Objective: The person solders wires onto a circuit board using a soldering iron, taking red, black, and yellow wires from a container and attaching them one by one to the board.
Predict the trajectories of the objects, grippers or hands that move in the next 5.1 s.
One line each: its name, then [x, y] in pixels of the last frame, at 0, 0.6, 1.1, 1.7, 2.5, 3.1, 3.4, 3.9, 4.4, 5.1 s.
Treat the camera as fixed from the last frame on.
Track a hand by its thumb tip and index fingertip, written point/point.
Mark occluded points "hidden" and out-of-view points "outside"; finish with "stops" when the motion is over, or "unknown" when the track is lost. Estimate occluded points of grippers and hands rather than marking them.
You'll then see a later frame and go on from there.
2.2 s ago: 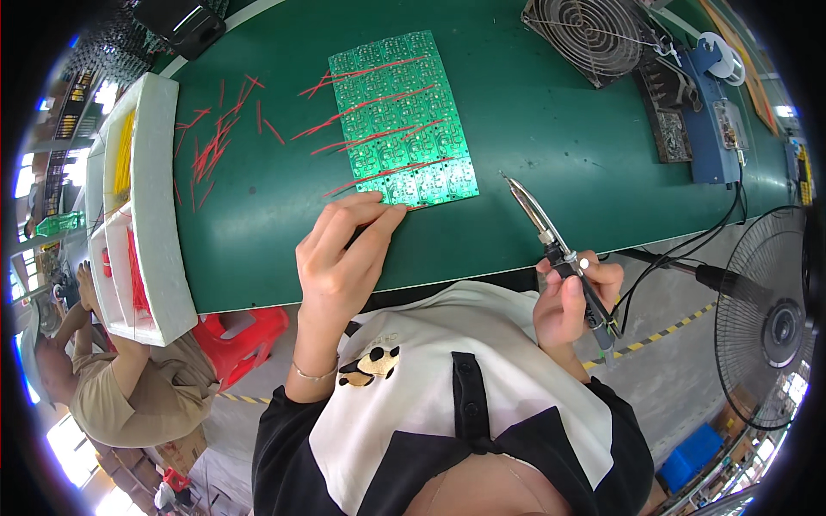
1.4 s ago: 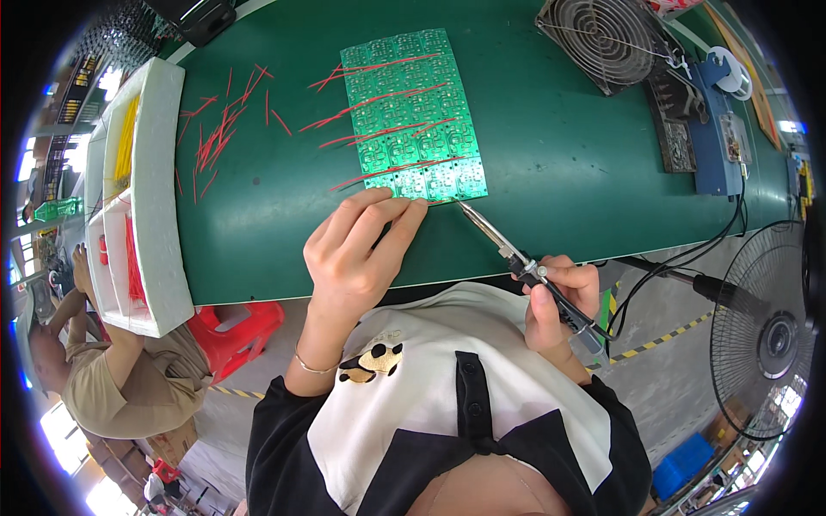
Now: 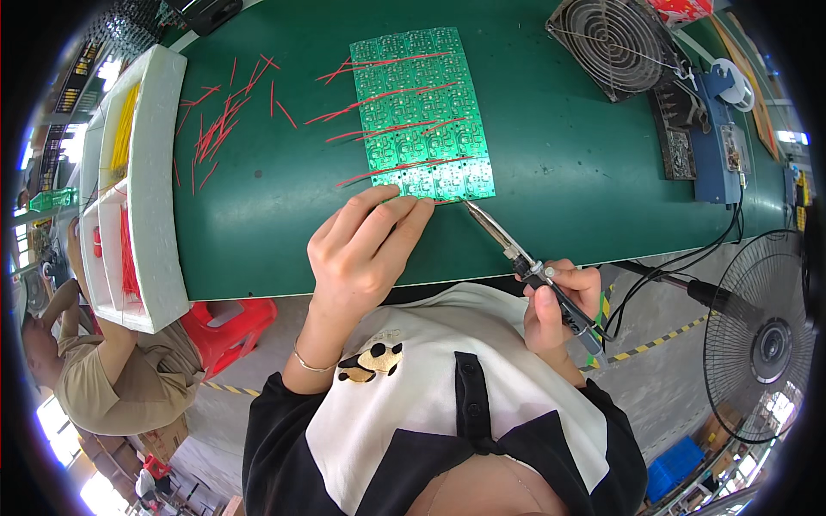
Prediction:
soldering iron: [534, 275] [541, 275] [545, 274] [583, 269] [560, 270] [547, 283] [545, 280] [543, 278] [541, 278] [536, 280]
short red wire: hidden hidden hidden [395, 213] [458, 207] [467, 207] stops
left hand: [407, 223]/[422, 200] [407, 224]/[422, 201] [407, 223]/[422, 201] [361, 224]/[375, 206] [435, 207]/[449, 199] [436, 219]/[455, 205] stops
right hand: [537, 289]/[553, 275] [543, 289]/[557, 275] [551, 288]/[564, 275] [590, 284]/[598, 273] [568, 286]/[579, 274] [554, 300]/[570, 286] [553, 297]/[569, 283] [549, 293]/[565, 282] [548, 294]/[563, 283] [541, 298]/[558, 287]

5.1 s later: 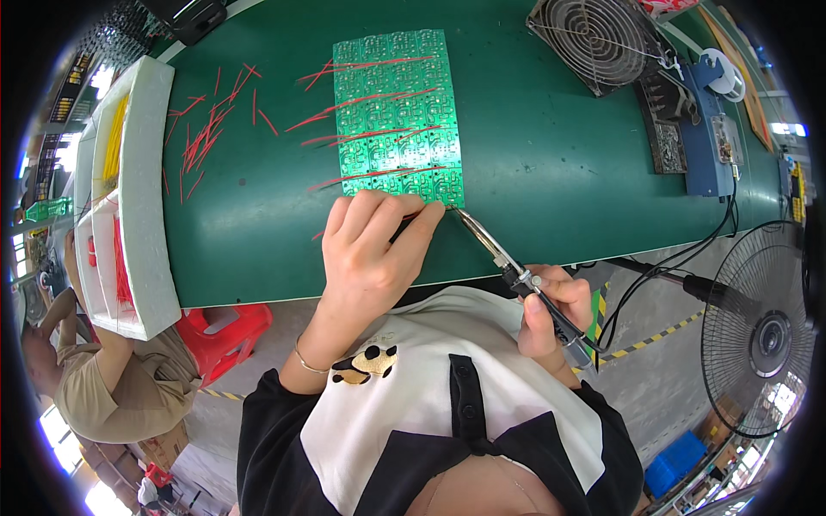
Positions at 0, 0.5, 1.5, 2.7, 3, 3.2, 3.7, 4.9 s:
soldering iron: [520, 281] [539, 280] [603, 92] [548, 46] [546, 58] [547, 61] [612, 141] [626, 137]
bunch of black wires: hidden hidden hidden hidden hidden hidden [76, 195] [52, 172]
left hand: [416, 224]/[433, 208] [414, 222]/[431, 206] outside unknown
right hand: [527, 299]/[544, 288] [547, 297]/[560, 283] [623, 109]/[621, 115] [527, 38]/[537, 47] [526, 50]/[537, 47] [541, 60]/[554, 56] [612, 144]/[615, 151] [616, 138]/[626, 144]

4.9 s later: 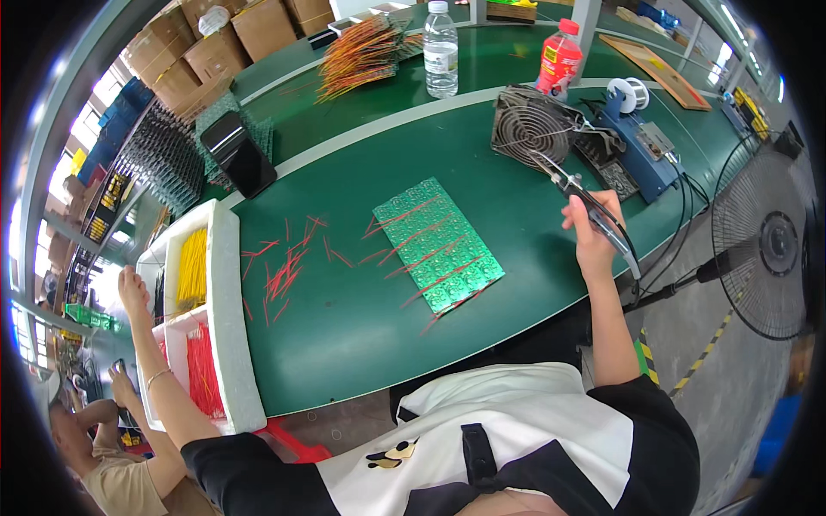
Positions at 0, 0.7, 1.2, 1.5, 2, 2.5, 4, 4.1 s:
soldering iron: [578, 195] [576, 194] [534, 171] [473, 192] [459, 214] stops
bunch of black wires: [132, 268] [336, 261] [335, 231] [357, 226] [358, 228] [357, 232] stops
left hand: [127, 265]/[133, 268] [352, 260]/[347, 269] [358, 230]/[353, 235] [369, 228]/[367, 226] [367, 239]/[365, 232] stops
right hand: [572, 199]/[581, 199] [563, 192]/[571, 194] [530, 176]/[538, 179] [470, 195]/[480, 194] [462, 214]/[475, 212] stops

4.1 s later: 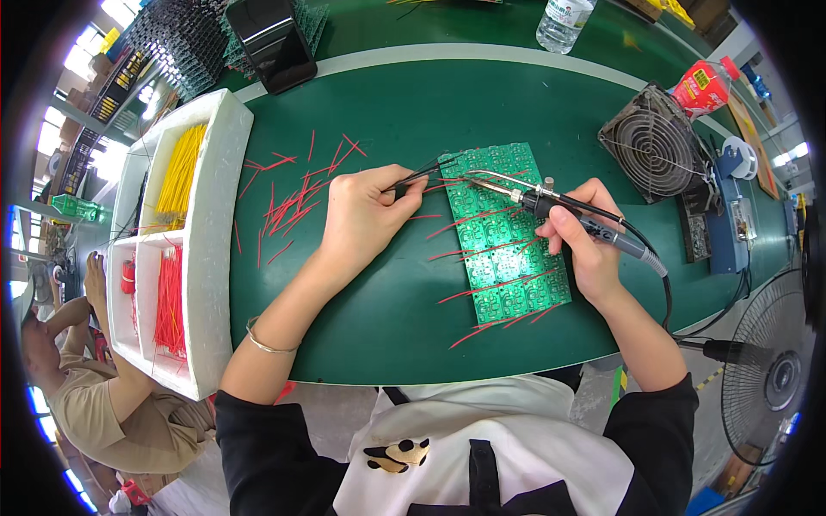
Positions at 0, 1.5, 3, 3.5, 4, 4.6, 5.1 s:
soldering iron: [545, 206] [544, 202] [670, 231] [681, 227] [562, 241] [542, 253] [541, 255]
bunch of black wires: [408, 179] [405, 178] [399, 199] [397, 193] [389, 195] [399, 195] [400, 195]
single black wire: [439, 179] [436, 178] hidden hidden hidden [402, 175] [402, 175]
left hand: [416, 187]/[411, 183] [413, 187]/[413, 182] [421, 208]/[414, 206] [421, 214]/[417, 216] stops
right hand: [553, 209]/[565, 212] [560, 202]/[567, 209] [669, 234]/[673, 239] [678, 232]/[679, 238] [577, 250]/[582, 252] [552, 265]/[565, 263] [549, 267]/[562, 264]

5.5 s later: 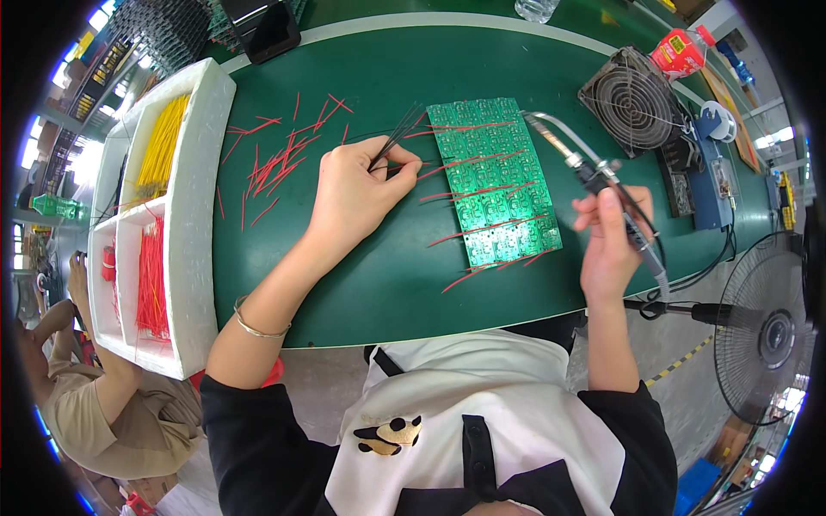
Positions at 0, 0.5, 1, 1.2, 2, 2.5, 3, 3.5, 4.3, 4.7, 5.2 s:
soldering iron: [596, 182] [654, 184] [659, 188] [653, 191] [550, 228] [552, 227] [555, 226] [633, 210] [571, 156] [558, 176] [555, 180]
bunch of black wires: [387, 147] [365, 139] [373, 122] [390, 180] [395, 200] stops
single black wire: [434, 161] [417, 163] stops
left hand: [410, 169]/[406, 170] [382, 140]/[370, 133] [379, 135]/[375, 133] [411, 185]/[402, 181] [412, 203]/[408, 201] [413, 204]/[410, 199] [414, 205]/[407, 203] [416, 203]/[407, 203] [421, 199]/[409, 199] [418, 196]/[410, 200] unknown
right hand: [606, 192]/[607, 192] [659, 192]/[657, 195] [661, 189]/[660, 192] [658, 194]/[654, 196] [564, 232]/[572, 235] unknown

